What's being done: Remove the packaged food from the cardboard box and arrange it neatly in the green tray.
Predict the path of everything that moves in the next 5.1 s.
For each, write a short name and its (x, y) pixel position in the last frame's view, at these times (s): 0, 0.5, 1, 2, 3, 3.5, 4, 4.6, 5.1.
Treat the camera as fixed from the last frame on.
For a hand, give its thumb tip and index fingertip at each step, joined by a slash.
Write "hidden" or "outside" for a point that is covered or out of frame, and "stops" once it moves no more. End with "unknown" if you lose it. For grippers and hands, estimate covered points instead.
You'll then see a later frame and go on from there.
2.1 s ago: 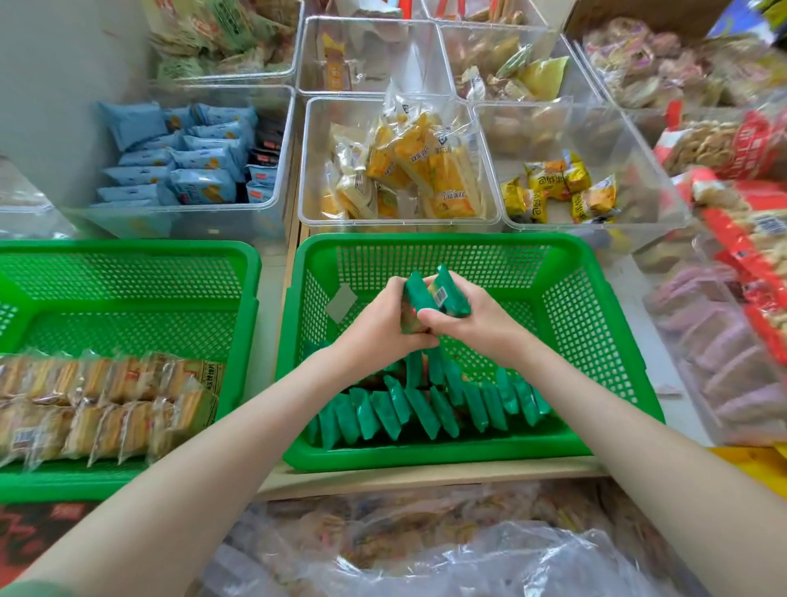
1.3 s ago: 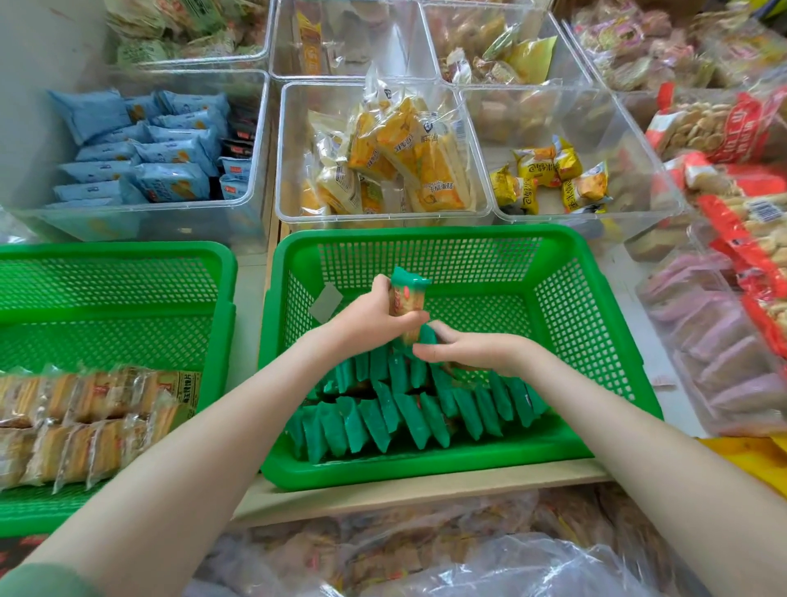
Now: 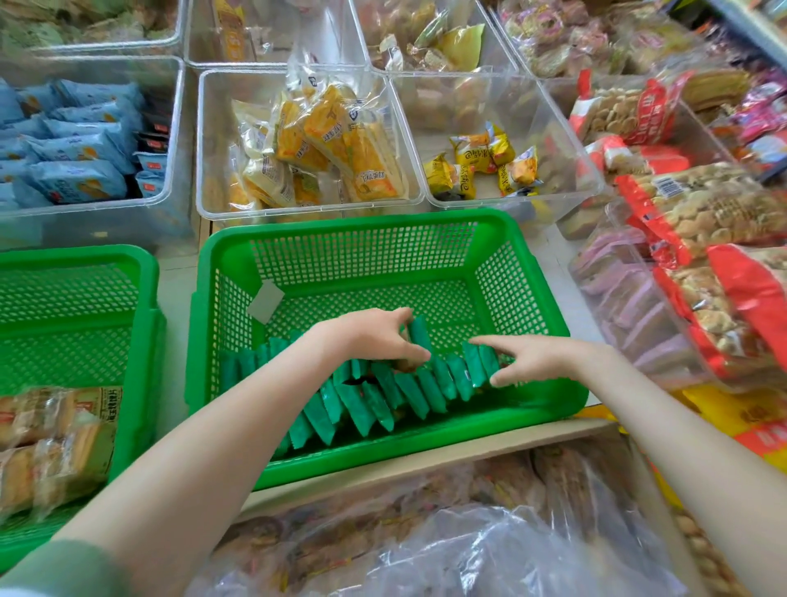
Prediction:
green-ended cracker packet: (416, 340) (385, 350) (387, 366) hidden hidden hidden hidden hidden hidden
left hand: (428, 352)/(409, 307) (372, 333)/(381, 329) (396, 351)/(391, 338) (314, 407)/(325, 370) outside outside outside outside outside
right hand: (491, 385)/(468, 337) (426, 373)/(420, 347) (423, 356)/(425, 345) (367, 416)/(372, 370) outside outside outside outside outside

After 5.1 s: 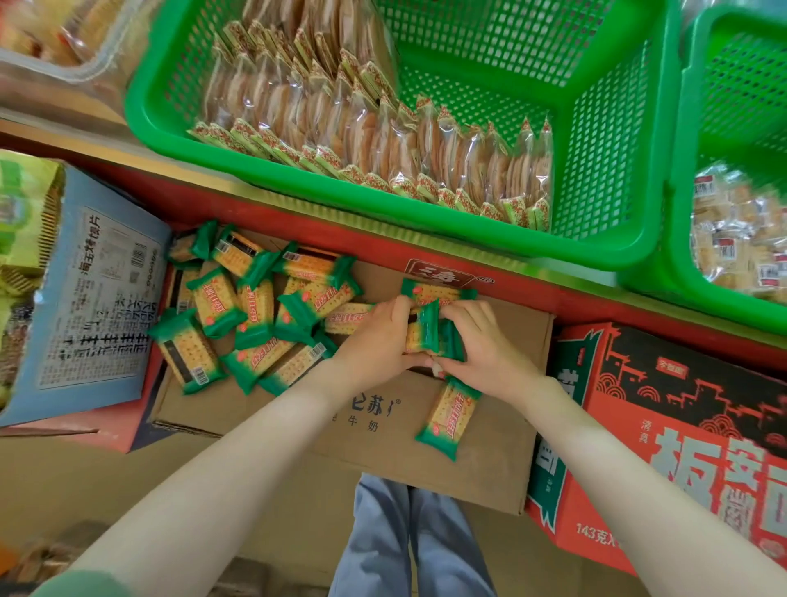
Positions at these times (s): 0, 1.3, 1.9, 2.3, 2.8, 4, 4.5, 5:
bunch of green-ended cracker packets: (425, 330) (375, 335) (400, 375) outside outside outside outside outside
left hand: (434, 358)/(413, 307) (398, 332)/(389, 321) (439, 377)/(402, 340) outside unknown
right hand: (433, 356)/(436, 313) (424, 349)/(423, 327) (451, 401)/(489, 363) outside outside outside outside outside

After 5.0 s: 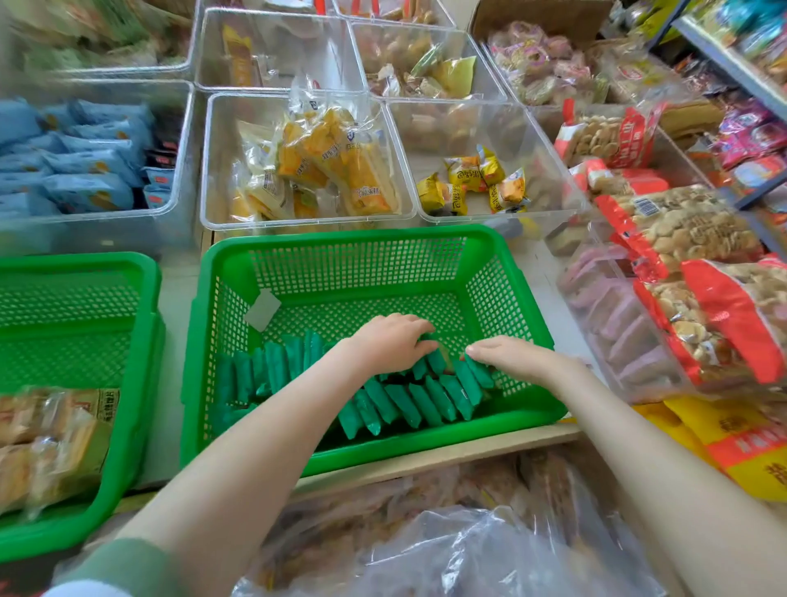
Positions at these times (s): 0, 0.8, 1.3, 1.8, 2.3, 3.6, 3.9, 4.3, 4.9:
left hand: (436, 342)/(432, 323) (433, 390)/(437, 348) outside outside outside outside outside outside unknown
right hand: (465, 352)/(462, 356) (460, 396)/(456, 351) outside outside outside outside outside outside unknown

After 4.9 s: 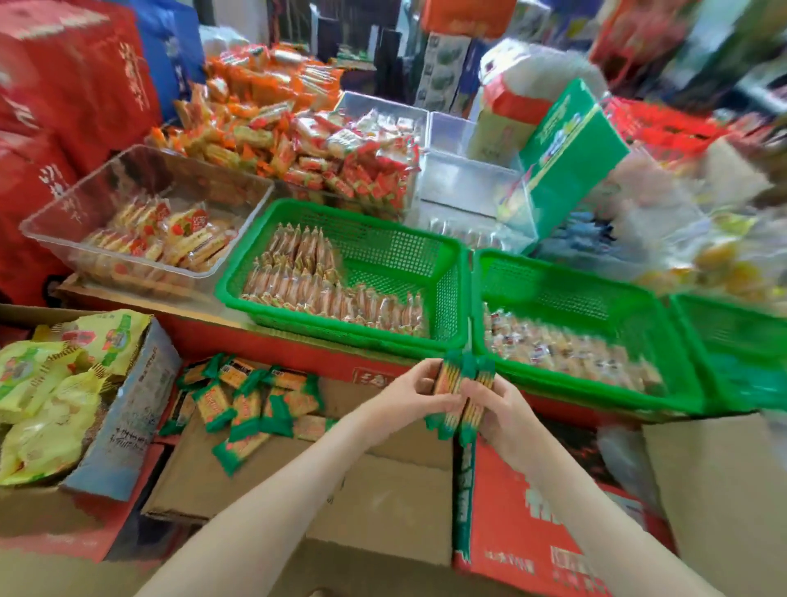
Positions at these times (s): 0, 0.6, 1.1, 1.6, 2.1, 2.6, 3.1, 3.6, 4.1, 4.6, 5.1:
bunch of green-ended cracker packets: (460, 396) outside outside outside outside outside outside outside outside outside outside
left hand: (460, 402)/(456, 371) outside outside outside outside outside outside outside outside outside outside
right hand: (455, 382)/(448, 373) outside outside outside outside outside outside outside outside outside outside

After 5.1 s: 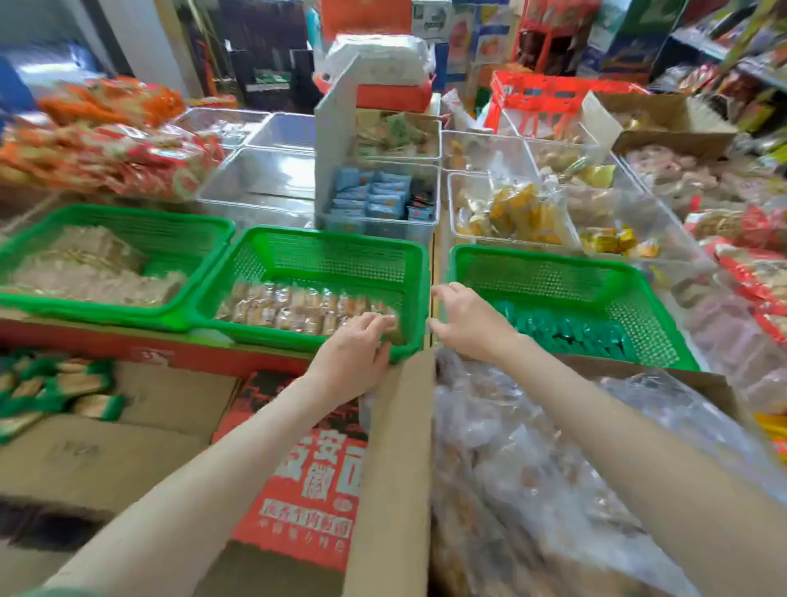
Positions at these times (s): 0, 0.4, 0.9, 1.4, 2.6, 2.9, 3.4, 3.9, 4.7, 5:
bunch of green-ended cracker packets: (49, 391) (49, 391) (49, 391) (49, 391) (31, 415) (20, 404) (81, 425) (334, 493) (584, 293) (520, 266)
left hand: (384, 346)/(387, 330) outside outside outside outside outside (27, 440)/(73, 409) (304, 554)/(337, 454) (593, 285)/(561, 269) (527, 249)/(509, 251)
right hand: (431, 319)/(433, 291) (86, 411)/(92, 368) (66, 409)/(27, 407) (91, 443)/(79, 414) (66, 424)/(54, 397) outside/(28, 385) outside/(86, 394) (329, 487)/(324, 471) (609, 274)/(602, 288) (540, 247)/(549, 249)

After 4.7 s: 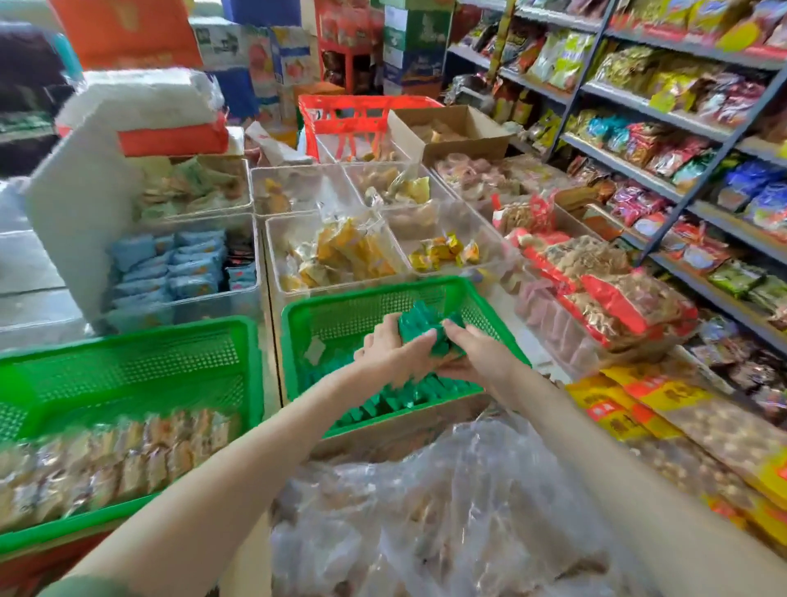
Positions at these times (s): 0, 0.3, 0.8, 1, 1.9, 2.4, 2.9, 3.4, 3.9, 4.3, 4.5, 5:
bunch of green-ended cracker packets: (425, 332) (370, 304) (331, 328) (328, 341) (319, 351) (319, 354) (321, 352) (326, 349) stops
left hand: (427, 330)/(399, 315) (366, 297)/(352, 299) (320, 324)/(330, 313) (318, 330)/(321, 325) (313, 332)/(313, 342) (318, 339)/(312, 350) (323, 335)/(324, 342) (325, 339)/(320, 338) (323, 341)/(318, 324) (326, 347)/(323, 333) stops
right hand: (437, 318)/(440, 323) (378, 290)/(389, 286) (330, 328)/(338, 315) (330, 329)/(331, 326) (325, 345)/(321, 336) (315, 345)/(317, 337) (330, 351)/(325, 337) (332, 357)/(325, 336) (329, 341)/(333, 337) (330, 331)/(335, 330) (339, 326)/(338, 327) (343, 353)/(325, 333)

